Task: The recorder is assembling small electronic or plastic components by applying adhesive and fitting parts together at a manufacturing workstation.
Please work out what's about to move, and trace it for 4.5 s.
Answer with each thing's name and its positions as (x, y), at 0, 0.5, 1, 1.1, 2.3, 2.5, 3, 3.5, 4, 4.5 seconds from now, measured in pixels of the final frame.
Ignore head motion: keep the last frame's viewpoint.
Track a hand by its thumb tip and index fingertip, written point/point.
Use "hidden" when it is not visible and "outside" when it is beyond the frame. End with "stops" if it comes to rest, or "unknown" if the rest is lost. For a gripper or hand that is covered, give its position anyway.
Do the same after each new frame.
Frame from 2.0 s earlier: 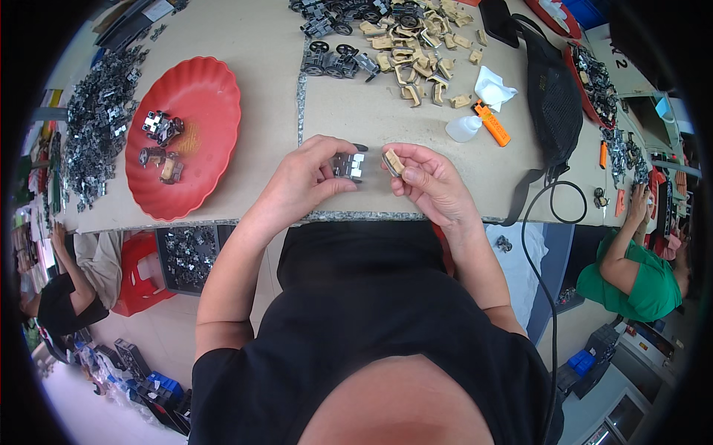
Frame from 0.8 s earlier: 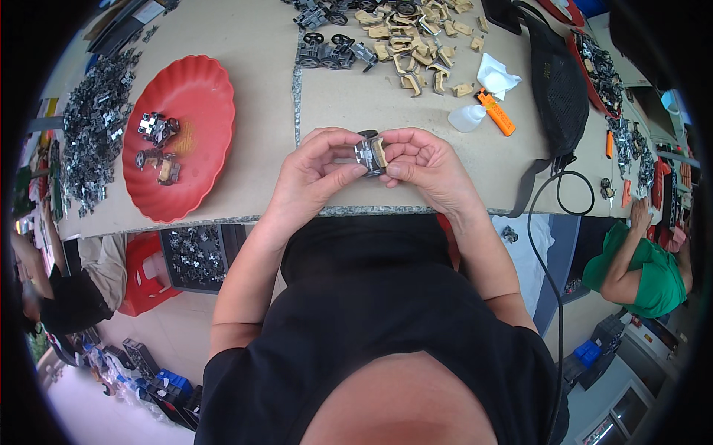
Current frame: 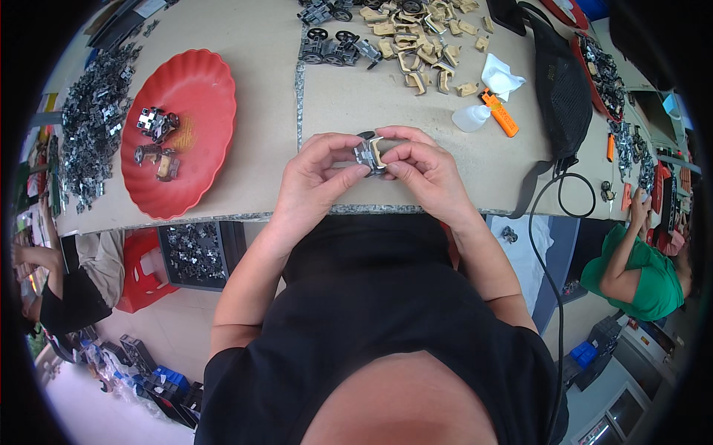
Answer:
dark metal wheeled toy chassis: (365, 154) (364, 155) (368, 155) (369, 155) (386, 169) (377, 164) (394, 153) (394, 153) (393, 155) (366, 147)
tan plastic toy seat: (377, 152) (374, 155) (378, 154) (379, 154) (390, 162) hidden hidden hidden hidden hidden
left hand: (362, 170)/(361, 141) (362, 171)/(361, 144) (364, 167)/(364, 141) (365, 169)/(364, 141) (370, 179)/(381, 147) (366, 180)/(364, 155) (380, 168)/(371, 145) (381, 170)/(374, 148) (382, 173)/(375, 154) (361, 169)/(366, 141)
right hand: (392, 165)/(383, 162) (390, 166)/(382, 149) (394, 167)/(383, 151) (394, 167)/(383, 153) (398, 185)/(393, 156) (394, 180)/(386, 150) (397, 163)/(388, 139) (386, 161)/(388, 142) (389, 168)/(393, 147) (369, 169)/(364, 122)

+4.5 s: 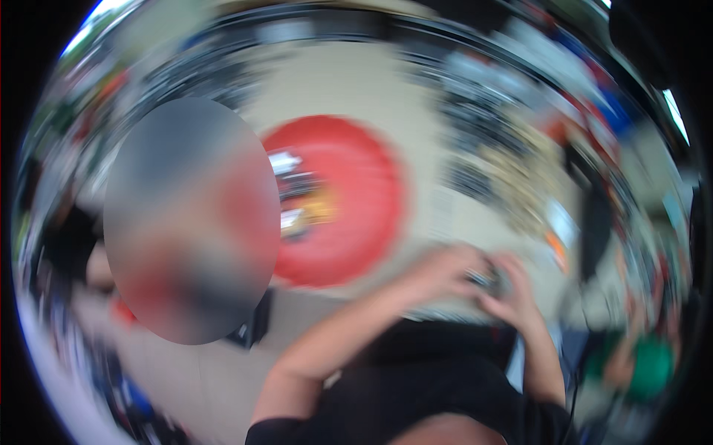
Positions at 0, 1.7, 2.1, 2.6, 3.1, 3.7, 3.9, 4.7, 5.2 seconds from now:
left hand: (473, 293)/(481, 273) (478, 280)/(480, 265) (479, 285)/(483, 271) (478, 290)/(482, 276) (469, 289)/(482, 274) (467, 295)/(474, 282) (467, 289)/(478, 277) (475, 283)/(476, 266) (478, 277)/(478, 259)
right hand: (480, 295)/(490, 260) (612, 286)/(617, 268) (491, 291)/(500, 271) (487, 287)/(494, 273) (482, 292)/(488, 278) (480, 300)/(486, 285) (485, 293)/(491, 270) (484, 284)/(482, 261) (484, 279)/(487, 249)

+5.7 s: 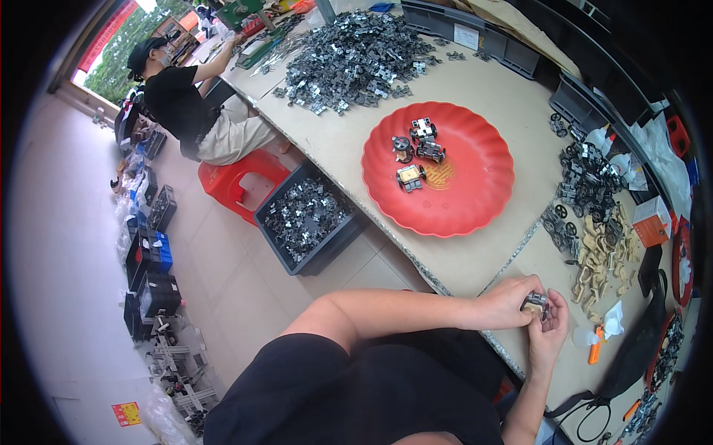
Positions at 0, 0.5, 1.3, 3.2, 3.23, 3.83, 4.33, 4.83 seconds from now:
dark metal wheeled toy chassis: (537, 301) (533, 300) (426, 185) stops
tan plastic toy seat: (534, 308) (530, 307) hidden (425, 182) stops
small translucent glue bottle: (584, 337) (584, 337) (584, 337) (563, 335) stops
tan plastic toy seat: hidden hidden (580, 288) (534, 304) stops
left hand: (529, 312)/(539, 294) (524, 310)/(536, 284) (573, 298)/(582, 276) (528, 305)/(539, 296) stops
right hand: (532, 314)/(551, 290) (527, 315)/(553, 285) (582, 349)/(602, 348) (560, 336)/(570, 329) (560, 336)/(570, 329) (559, 333)/(569, 327) (556, 333)/(570, 328) (553, 332)/(570, 329)

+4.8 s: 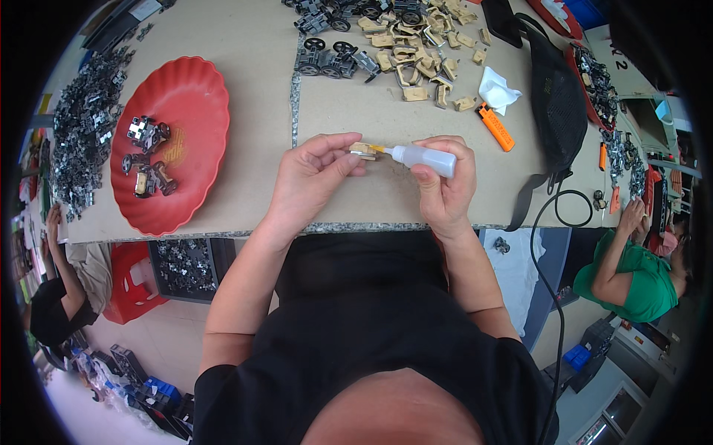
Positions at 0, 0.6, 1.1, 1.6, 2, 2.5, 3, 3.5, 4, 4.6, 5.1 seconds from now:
small translucent glue bottle: (424, 159) (427, 159) (425, 158) (427, 160) (429, 159) (424, 160) (473, 131) (471, 130) (481, 132) stops
tan plastic toy seat: (363, 150) (361, 149) (363, 151) (360, 148) (365, 151) (364, 151) (360, 145) (383, 155) (401, 154) (434, 150) (440, 149)
dark metal wheeled toy chassis: (365, 62) (365, 62) (365, 62) (365, 62) (365, 62) (365, 62) (365, 62) (365, 62) (365, 62) (367, 67) (379, 109)
left hand: (356, 157)/(360, 138) (354, 156)/(358, 137) (355, 158)/(361, 138) (353, 155)/(358, 137) (356, 159)/(361, 139) (355, 159)/(360, 139) (350, 153)/(356, 135) (371, 157)/(381, 137) (389, 155)/(401, 135) (353, 67)/(382, 45) (380, 136)/(383, 117)
right hand: (410, 166)/(430, 145) (411, 166)/(432, 145) (410, 165)/(431, 144) (410, 165)/(431, 144) (415, 164)/(435, 143) (409, 166)/(428, 145) (464, 134)/(483, 118) (462, 132)/(480, 118) (470, 156)/(462, 133) (450, 158)/(428, 139) (465, 154)/(431, 135)

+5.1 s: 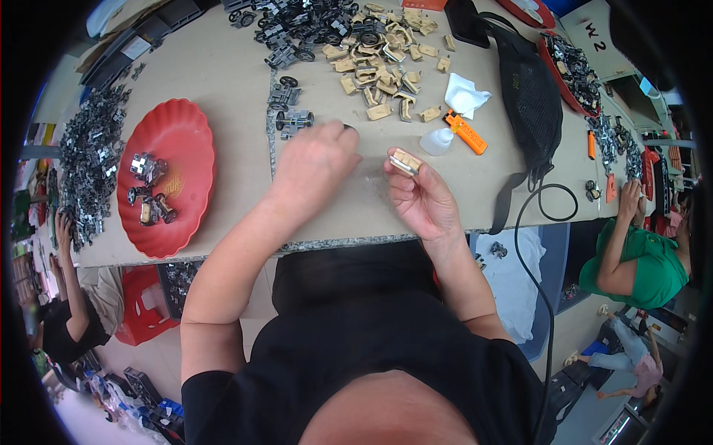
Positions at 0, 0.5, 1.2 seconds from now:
dark metal wheeled toy chassis: (346, 131) (329, 156) (331, 164)
left hand: (349, 157)/(350, 139) (334, 171)/(341, 140) (336, 184)/(335, 150)

